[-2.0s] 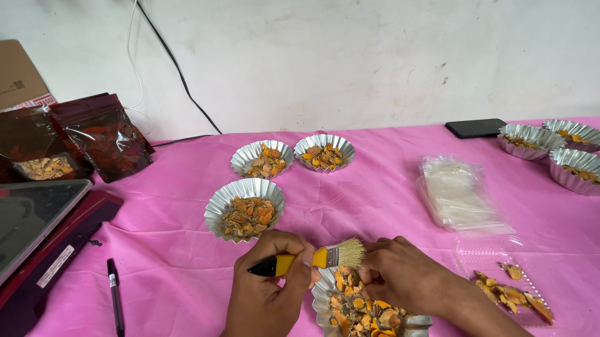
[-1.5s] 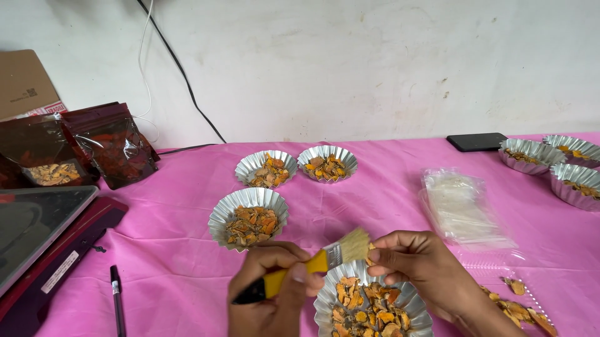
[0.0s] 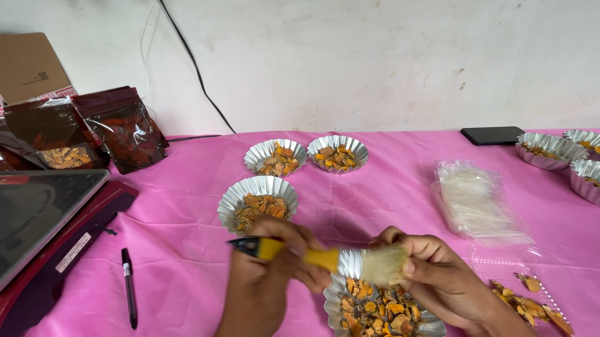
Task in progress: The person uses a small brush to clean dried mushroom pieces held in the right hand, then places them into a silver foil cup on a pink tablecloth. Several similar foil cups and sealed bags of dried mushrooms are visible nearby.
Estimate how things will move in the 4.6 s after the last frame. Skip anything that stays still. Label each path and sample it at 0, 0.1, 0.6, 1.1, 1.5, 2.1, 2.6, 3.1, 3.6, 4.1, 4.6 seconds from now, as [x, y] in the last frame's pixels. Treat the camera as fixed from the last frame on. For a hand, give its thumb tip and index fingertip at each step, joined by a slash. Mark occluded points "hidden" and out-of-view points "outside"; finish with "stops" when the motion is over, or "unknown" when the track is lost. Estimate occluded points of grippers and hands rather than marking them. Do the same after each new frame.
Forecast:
yellow-handled brush: [319, 257] [319, 274] [336, 275] [308, 259] [317, 265] [309, 279] [309, 279] [319, 280] [312, 257] [303, 249] [327, 263]
dried orange mushroom piece: [404, 266] [401, 270] [411, 250] hidden hidden hidden hidden hidden hidden hidden hidden
dried orange mushroom piece: hidden hidden hidden hidden hidden [373, 272] [367, 256] [363, 254] [371, 259] [366, 262] [379, 246]
left hand: [301, 244]/[301, 248] [305, 249]/[312, 261] [324, 251]/[328, 258] [298, 246]/[297, 251] [319, 259]/[311, 267] [308, 281]/[305, 283] [309, 278]/[311, 276] [322, 270]/[319, 276] [305, 247]/[304, 255] [295, 237]/[299, 244] [326, 254]/[324, 258]
right hand: [404, 263]/[395, 271] [404, 261]/[399, 273] [420, 245]/[412, 246] [518, 271]/[526, 291] [383, 299]/[378, 304] [376, 271]/[373, 279] [373, 260]/[373, 270] [368, 260]/[369, 272] [373, 260]/[371, 274] [370, 263]/[375, 279] [377, 248]/[369, 258]

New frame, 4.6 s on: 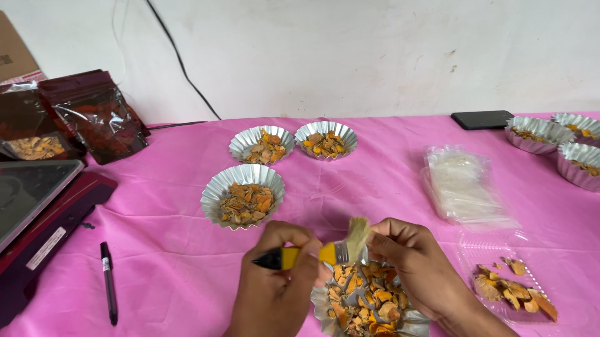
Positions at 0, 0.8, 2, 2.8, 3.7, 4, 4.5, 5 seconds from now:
yellow-handled brush: [315, 255] [312, 249] [299, 253] [292, 258] [306, 270] [289, 244] [292, 238] [291, 237]
dried orange mushroom piece: [368, 235] [388, 230] hidden hidden hidden hidden hidden hidden
dried orange mushroom piece: hidden hidden hidden [363, 265] [366, 242] [369, 254] [371, 258] [376, 253]
left hand: [314, 246]/[312, 249] [296, 232]/[298, 236] [300, 252]/[297, 255] [297, 257]/[289, 258] [306, 266]/[308, 267] [275, 231]/[280, 236] [274, 231]/[279, 234] [271, 229]/[273, 232]
right hand: [367, 237]/[359, 247] [388, 238]/[377, 243] [471, 273]/[473, 290] [368, 263]/[362, 271] [373, 242]/[367, 253] [376, 252]/[364, 255] [376, 255]/[369, 265] [382, 251]/[375, 260]

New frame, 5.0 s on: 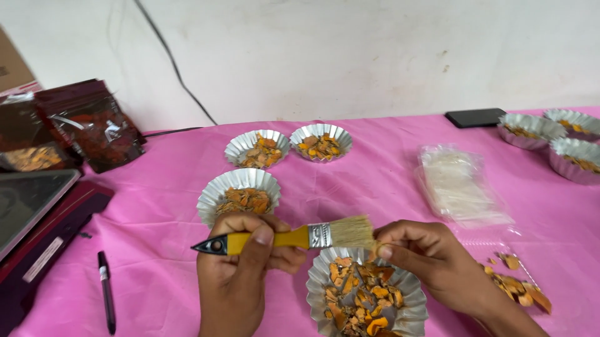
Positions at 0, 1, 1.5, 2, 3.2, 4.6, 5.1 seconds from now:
yellow-handled brush: [287, 239] [294, 253] [292, 252] [288, 252] [278, 229] [283, 238] [290, 238]
dried orange mushroom piece: [374, 253] [475, 272] hidden hidden hidden hidden hidden
dried orange mushroom piece: hidden hidden hidden [364, 267] [370, 248] hidden hidden
left hand: [267, 231]/[269, 234] [285, 238]/[291, 245] [285, 242]/[286, 246] [283, 242]/[282, 247] [255, 221]/[258, 224] [276, 223]/[279, 231] [286, 226]/[286, 233]
right hand: [380, 251]/[373, 260] [484, 271]/[485, 281] [394, 283]/[380, 277] [366, 264]/[371, 275] [377, 250]/[374, 256] [509, 252]/[504, 249] [374, 320]/[383, 322]

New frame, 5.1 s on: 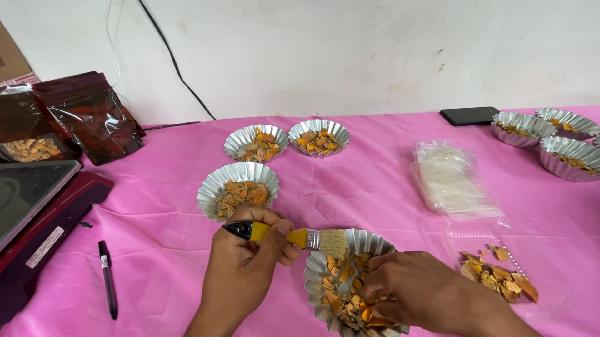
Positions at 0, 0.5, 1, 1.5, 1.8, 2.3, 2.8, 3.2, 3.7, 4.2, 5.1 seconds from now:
yellow-handled brush: [289, 236] [297, 241] [314, 202] [320, 230] [324, 235] [329, 234] [296, 198] [312, 219] [316, 229] [304, 226] [304, 227]
dried orange mushroom piece: hidden hidden [359, 235] [357, 232] [357, 231] [361, 220] [366, 209] [370, 209] [374, 211] hidden hidden
left hand: [285, 223]/[285, 231] [295, 229]/[295, 235] [312, 194]/[315, 195] [325, 224]/[327, 225] [326, 232]/[333, 232] [332, 230]/[336, 233] [286, 187]/[287, 192] [300, 206]/[306, 207] [318, 217]/[318, 225] [306, 215]/[307, 225] [305, 218]/[300, 232]
right hand: [372, 318]/[380, 319] [363, 300]/[368, 301] [365, 229]/[359, 239] [361, 223]/[357, 236] [365, 223]/[362, 237] [371, 218]/[369, 231] [374, 211]/[369, 223] [375, 207]/[368, 217] [385, 211]/[380, 221] [444, 246]/[435, 246] [341, 293]/[353, 301]

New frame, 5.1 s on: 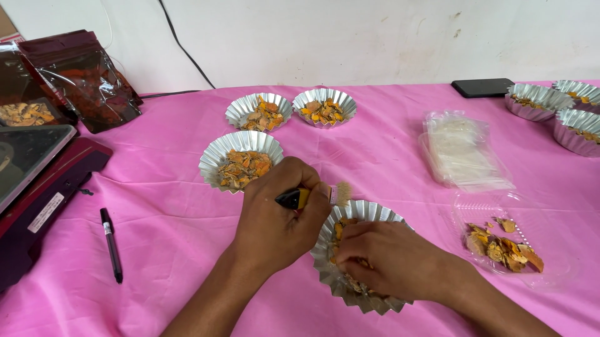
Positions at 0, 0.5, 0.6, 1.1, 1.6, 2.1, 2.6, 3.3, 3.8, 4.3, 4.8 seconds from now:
yellow-handled brush: [314, 197] [347, 220] [335, 217] [326, 215] [318, 194] [318, 197] [317, 201] [304, 195] [319, 172] [310, 171] [310, 171]
dried orange mushroom piece: hidden [382, 199] [381, 201] [383, 204] [388, 214] [390, 225] [392, 230] [472, 237] hidden hidden hidden
left hand: [315, 187]/[310, 201] [351, 221]/[343, 223] [338, 210]/[340, 219] [323, 208]/[321, 219] [305, 173]/[305, 184] [300, 169]/[304, 174] [306, 173]/[305, 184] [293, 169]/[295, 176] [323, 132]/[327, 155] [321, 134]/[308, 161] [324, 133]/[307, 162]
right hand: [348, 265]/[359, 272] [389, 193]/[379, 203] [387, 194]/[381, 202] [391, 196]/[385, 200] [396, 195]/[388, 204] [390, 208]/[382, 219] [396, 209]/[389, 220] [475, 224]/[470, 243] [394, 219]/[388, 219] [373, 207]/[365, 208] [376, 210]/[375, 208]

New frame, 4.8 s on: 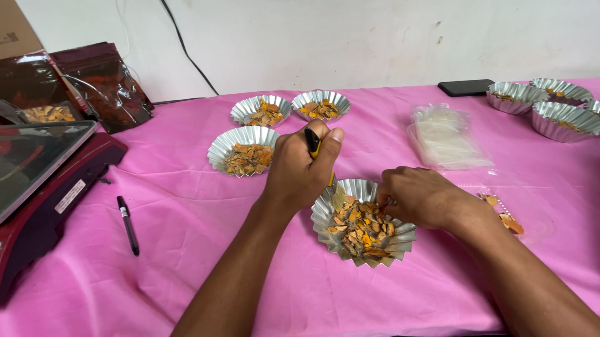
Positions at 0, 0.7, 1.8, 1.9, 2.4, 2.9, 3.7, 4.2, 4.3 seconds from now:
yellow-handled brush: [324, 168] [339, 156] [300, 131] [307, 139] [312, 143] [314, 154] [310, 155] stops
dried orange mushroom piece: hidden [377, 183] [367, 175] [368, 181] [365, 191] [362, 200] hidden hidden hidden
left hand: [337, 133]/[321, 160] [337, 123]/[337, 155] [276, 96]/[292, 120] [288, 111]/[300, 130] [293, 110]/[292, 121] [304, 122]/[311, 144] [304, 117]/[309, 145] [300, 124]/[306, 146] [301, 122]/[307, 145]
right hand: [386, 210]/[385, 208] [383, 178]/[387, 194] [377, 170]/[380, 183] [371, 179]/[375, 188] [367, 197]/[376, 198] [374, 199]/[383, 198] [477, 191]/[474, 181] [388, 214]/[376, 217] [384, 220]/[377, 219]

